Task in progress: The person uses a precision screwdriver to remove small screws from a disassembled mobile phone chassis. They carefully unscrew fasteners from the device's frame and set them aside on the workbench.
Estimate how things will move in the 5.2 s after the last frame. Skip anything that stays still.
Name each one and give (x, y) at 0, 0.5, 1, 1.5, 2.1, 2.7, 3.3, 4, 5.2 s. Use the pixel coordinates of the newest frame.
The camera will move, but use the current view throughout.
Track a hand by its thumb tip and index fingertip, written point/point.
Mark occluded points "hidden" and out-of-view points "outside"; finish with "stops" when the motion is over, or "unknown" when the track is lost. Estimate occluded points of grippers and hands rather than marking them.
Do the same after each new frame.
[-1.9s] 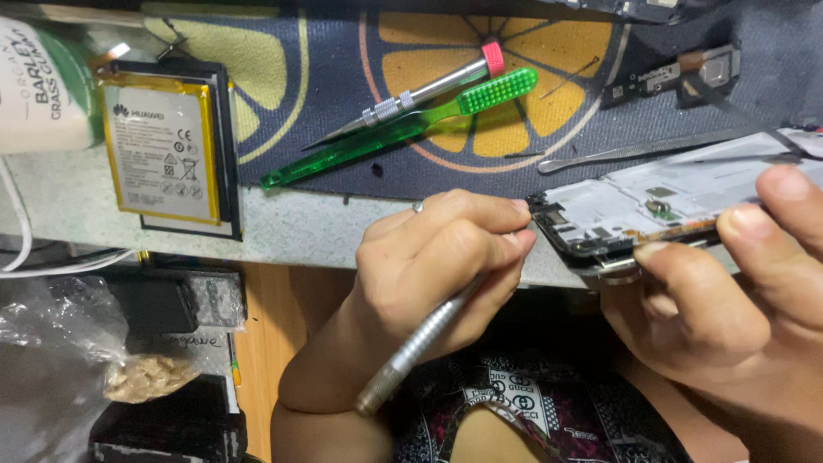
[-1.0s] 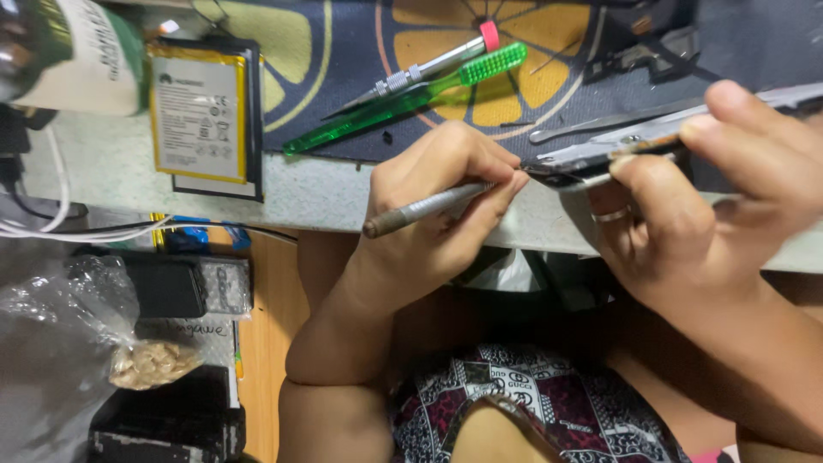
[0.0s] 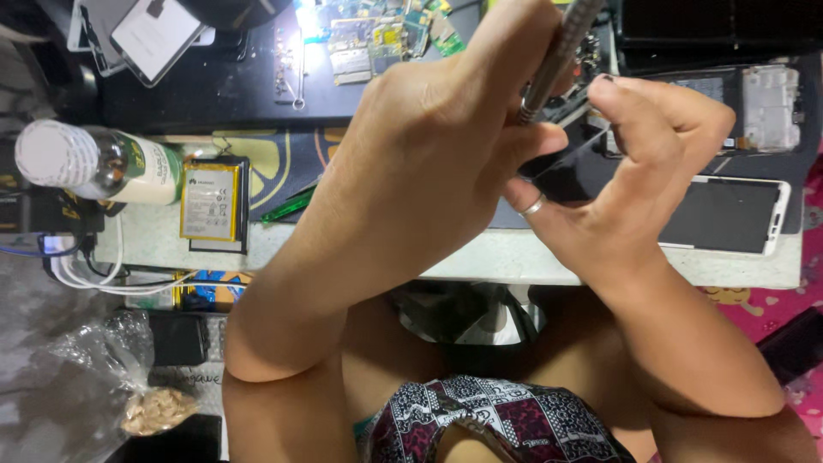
silver ribbed precision tool: (556, 62) (531, 73) (387, 101) (445, 87) (366, 164) (357, 128) (376, 176) (385, 223) (403, 253)
disassembled phone chassis with screen: (579, 144) (566, 144) (544, 136) (537, 120) (530, 126) (533, 119) (546, 125) (561, 131) (562, 141)
left hand: (538, 141)/(539, 37) (537, 135)/(526, 66) (486, 130)/(434, 103) (487, 105)/(441, 75) (447, 147)/(399, 147) (453, 135)/(399, 123) (457, 162)/(402, 140) (465, 194)/(404, 177) (477, 200)/(417, 212)
right hand: (505, 172)/(604, 93) (494, 175)/(579, 112) (488, 160)/(568, 110) (486, 160)/(567, 103) (489, 166)/(571, 99) (478, 173)/(576, 99) (484, 173)/(591, 102) (512, 182)/(601, 121) (509, 191)/(596, 134)

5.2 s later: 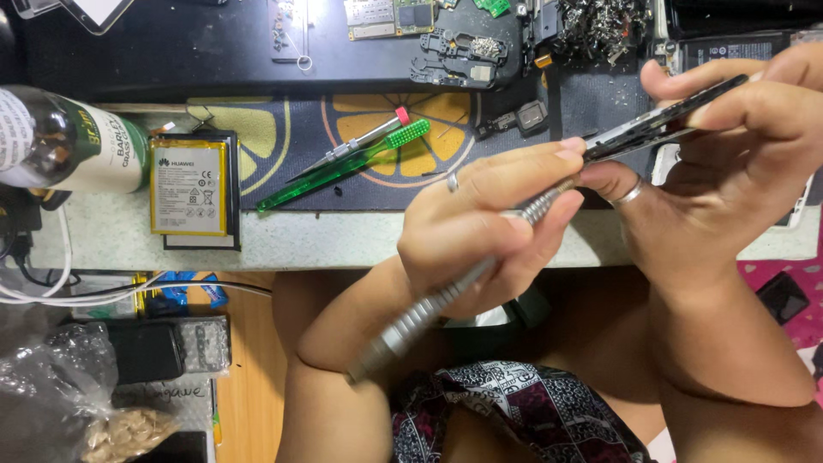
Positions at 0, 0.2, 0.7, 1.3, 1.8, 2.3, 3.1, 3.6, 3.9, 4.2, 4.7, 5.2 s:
silver ribbed precision tool: (471, 275) (494, 332) (440, 241) (454, 245) (461, 231) (459, 237) (486, 225) (490, 282) (519, 270) (484, 341) (502, 327) (478, 278)
disassembled phone chassis with screen: (658, 123) (656, 124) (655, 117) (654, 113) (648, 106) (633, 113) (643, 135) (636, 150) (634, 152) (635, 151) (645, 158) (664, 139)
left hand: (571, 204)/(503, 223) (588, 204)/(523, 241) (552, 193)/(480, 190) (558, 190)/(500, 198) (555, 183)/(496, 183) (535, 189)/(490, 189) (527, 191)/(504, 189) (544, 260)/(470, 275) (573, 236)/(507, 261) (568, 232)/(515, 258) (590, 241)/(531, 257) (569, 218)/(520, 220)
right hand: (571, 181)/(710, 118) (574, 179)/(710, 121) (574, 172)/(708, 113) (576, 169)/(710, 109) (577, 163)/(714, 105) (559, 197)/(708, 110) (593, 184)/(723, 120) (584, 200)/(720, 143) (573, 211)/(725, 152) (576, 211)/(727, 146) (588, 214)/(751, 161) (617, 184)/(768, 130)

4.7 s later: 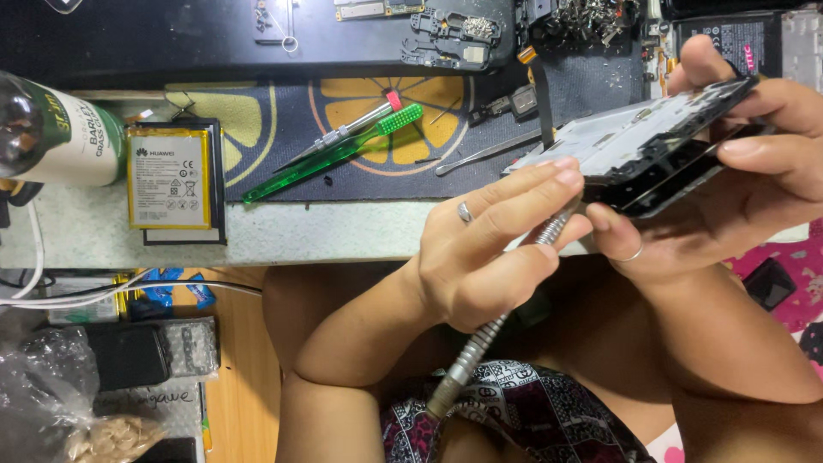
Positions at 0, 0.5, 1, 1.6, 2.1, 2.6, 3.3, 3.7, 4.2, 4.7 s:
silver ribbed precision tool: (499, 319) (474, 269) (481, 265) (457, 324) (477, 294) (466, 288) (472, 284) (453, 265) (446, 224) (416, 225)
disassembled phone chassis with screen: (643, 144) (659, 126) (656, 115) (636, 151) (633, 149) (627, 163) (626, 162) (633, 150) (616, 127) (613, 118)
left hand: (588, 229)/(529, 245) (566, 205)/(518, 207) (545, 204)/(535, 202) (525, 223)/(505, 249) (508, 215)/(496, 235) (507, 226)/(493, 237) (497, 232)/(485, 234) (500, 216)/(481, 218) (505, 198)/(487, 190) (490, 204)/(483, 194)
right hand: (584, 203)/(750, 145) (612, 173)/(763, 115) (660, 135)/(725, 73) (611, 212)/(714, 130) (610, 208)/(702, 123) (604, 224)/(703, 147) (620, 229)/(691, 119) (627, 215)/(697, 122) (611, 172)/(728, 95) (598, 152)/(724, 69)

